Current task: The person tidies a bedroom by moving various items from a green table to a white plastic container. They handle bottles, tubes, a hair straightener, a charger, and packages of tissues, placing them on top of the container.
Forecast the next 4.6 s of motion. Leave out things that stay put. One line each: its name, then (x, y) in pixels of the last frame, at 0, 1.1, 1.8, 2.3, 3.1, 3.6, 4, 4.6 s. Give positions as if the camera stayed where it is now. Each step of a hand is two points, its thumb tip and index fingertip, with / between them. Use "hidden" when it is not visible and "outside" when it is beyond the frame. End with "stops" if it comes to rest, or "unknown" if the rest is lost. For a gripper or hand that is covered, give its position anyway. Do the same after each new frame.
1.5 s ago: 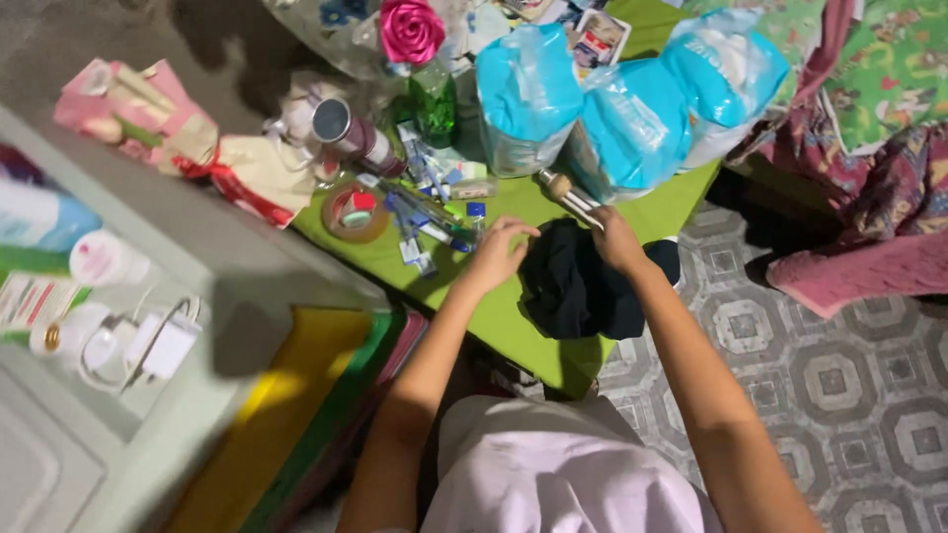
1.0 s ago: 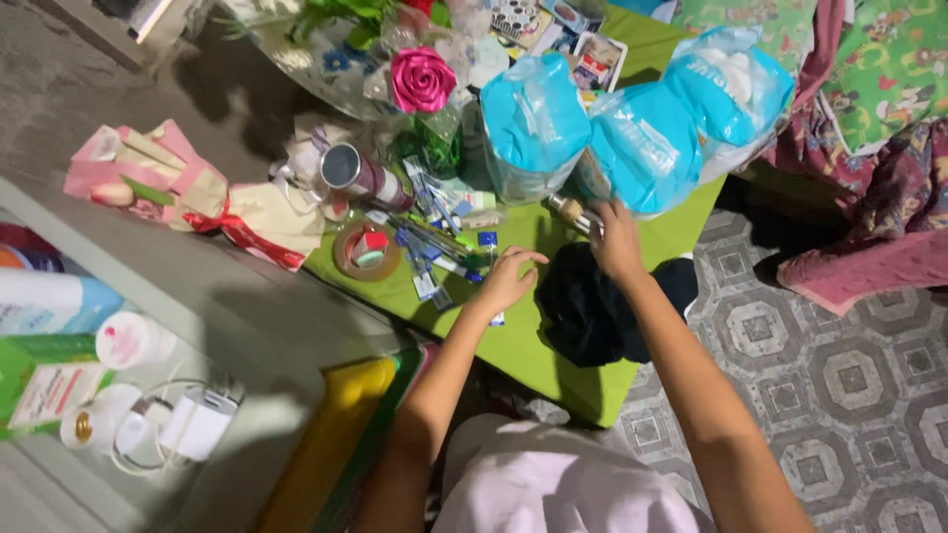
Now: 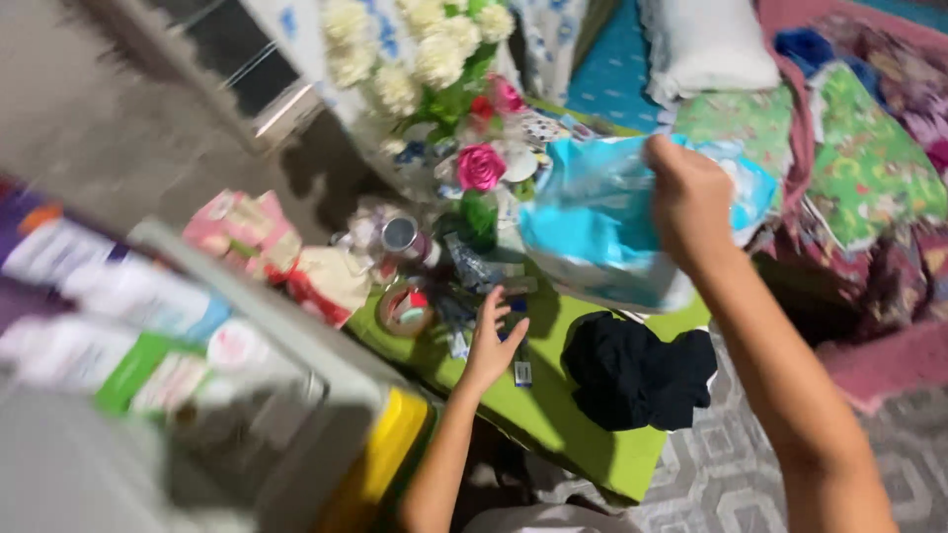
blue and white diaper pack: (607, 225) outside outside outside outside hidden hidden hidden
torn-open blue and white diaper pack: (745, 190) (745, 190) (745, 190) (745, 190) (745, 190) (745, 190) (701, 175) (875, 100)
left hand: (525, 324)/(504, 289) outside outside outside (556, 405)/(566, 370) (601, 311)/(613, 282) (598, 264)/(610, 238) (602, 244)/(598, 192)
right hand: (661, 168)/(649, 158) outside outside outside (628, 282)/(632, 253) (676, 223)/(675, 198) (705, 192)/(734, 164) (788, 147)/(845, 56)

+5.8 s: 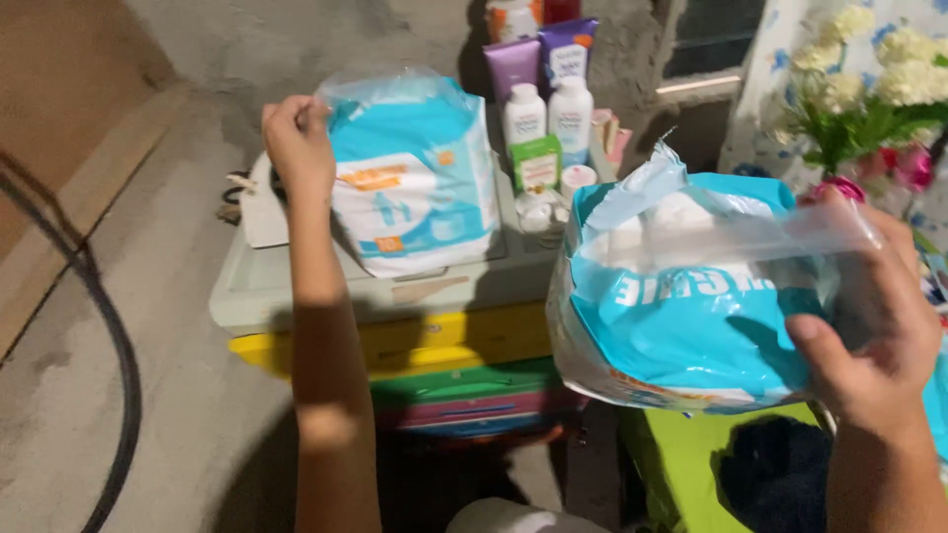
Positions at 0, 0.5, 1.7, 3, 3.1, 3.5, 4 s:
blue and white diaper pack: (412, 175) (258, 213) (298, 250) (421, 143) (420, 143) (417, 145) (405, 159)
torn-open blue and white diaper pack: (693, 289) (503, 172) (412, 78) (406, 21) stops
left hand: (326, 107)/(323, 114) (90, 136)/(107, 153) (145, 181)/(164, 186) (350, 75)/(339, 32) (350, 61)/(342, 23) (347, 39)/(350, 23) (569, 177)/(586, 161)
right hand: (784, 319)/(831, 205) (541, 149)/(568, 57) (438, 156)/(406, 133) (448, 183)/(484, 88) (446, 189)/(479, 88) (447, 181)/(488, 86) (527, 201)/(533, 158)

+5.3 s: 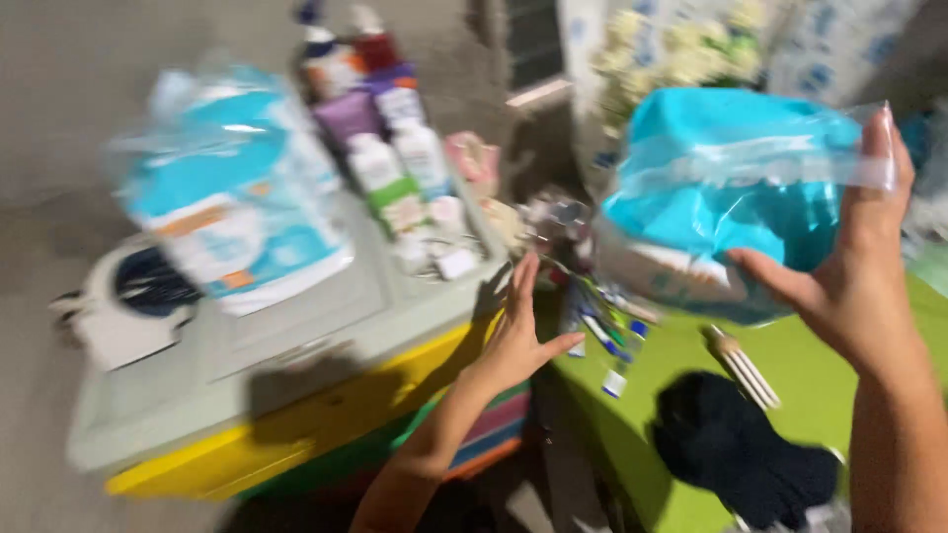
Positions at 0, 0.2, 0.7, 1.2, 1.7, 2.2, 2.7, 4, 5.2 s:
blue and white diaper pack: (726, 204) (498, 203) (65, 64) (113, 71) (132, 81) hidden hidden hidden hidden
compact fluorescent light bulb: (742, 367) (742, 367) (742, 367) (742, 367) (742, 367) (742, 367) (742, 367) (726, 347) (298, 218)
left hand: (575, 336)/(530, 258) (466, 311)/(396, 231) (33, 101)/outside (92, 119)/(14, 93) (115, 132)/(37, 112) (454, 305)/(464, 289) (624, 414)/(631, 388) (647, 479)/(632, 413) (260, 307)/(265, 292)
right hand: (729, 260)/(874, 125) (527, 263)/(616, 101) (110, 13)/outside (155, 66)/outside (225, 124)/(226, 44) (551, 302)/(551, 264) (682, 447)/(698, 395) (735, 377)/(749, 367) (297, 268)/(287, 228)

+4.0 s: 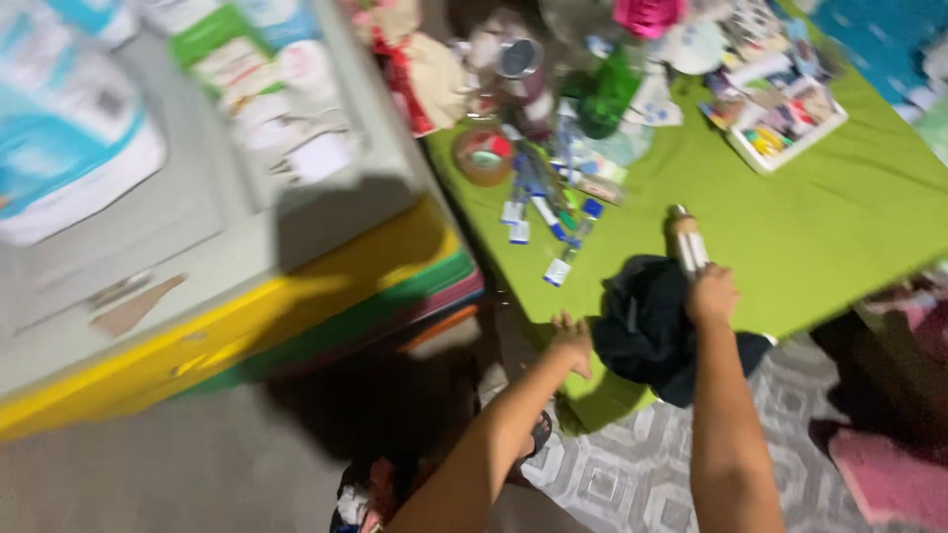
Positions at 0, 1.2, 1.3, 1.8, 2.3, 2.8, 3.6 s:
compact fluorescent light bulb: (689, 244) (79, 119) (64, 111) (135, 106) (135, 106) (135, 106) hidden
black cloth garment: (670, 332) (670, 332) (670, 332) (670, 332) (670, 332) (637, 325) (622, 337)
left hand: (588, 383)/(579, 317) (12, 278)/(12, 254) (13, 278)/(9, 254) (262, 288)/(270, 283) (525, 304)/(542, 297) (606, 295)/(618, 268) (656, 249)/(651, 231)
right hand: (694, 276)/(710, 264) (92, 200)/(44, 142) (90, 198)/(33, 140) (321, 278)/(284, 237) (597, 318)/(599, 287) (664, 310)/(672, 277) (716, 231)/(710, 211)

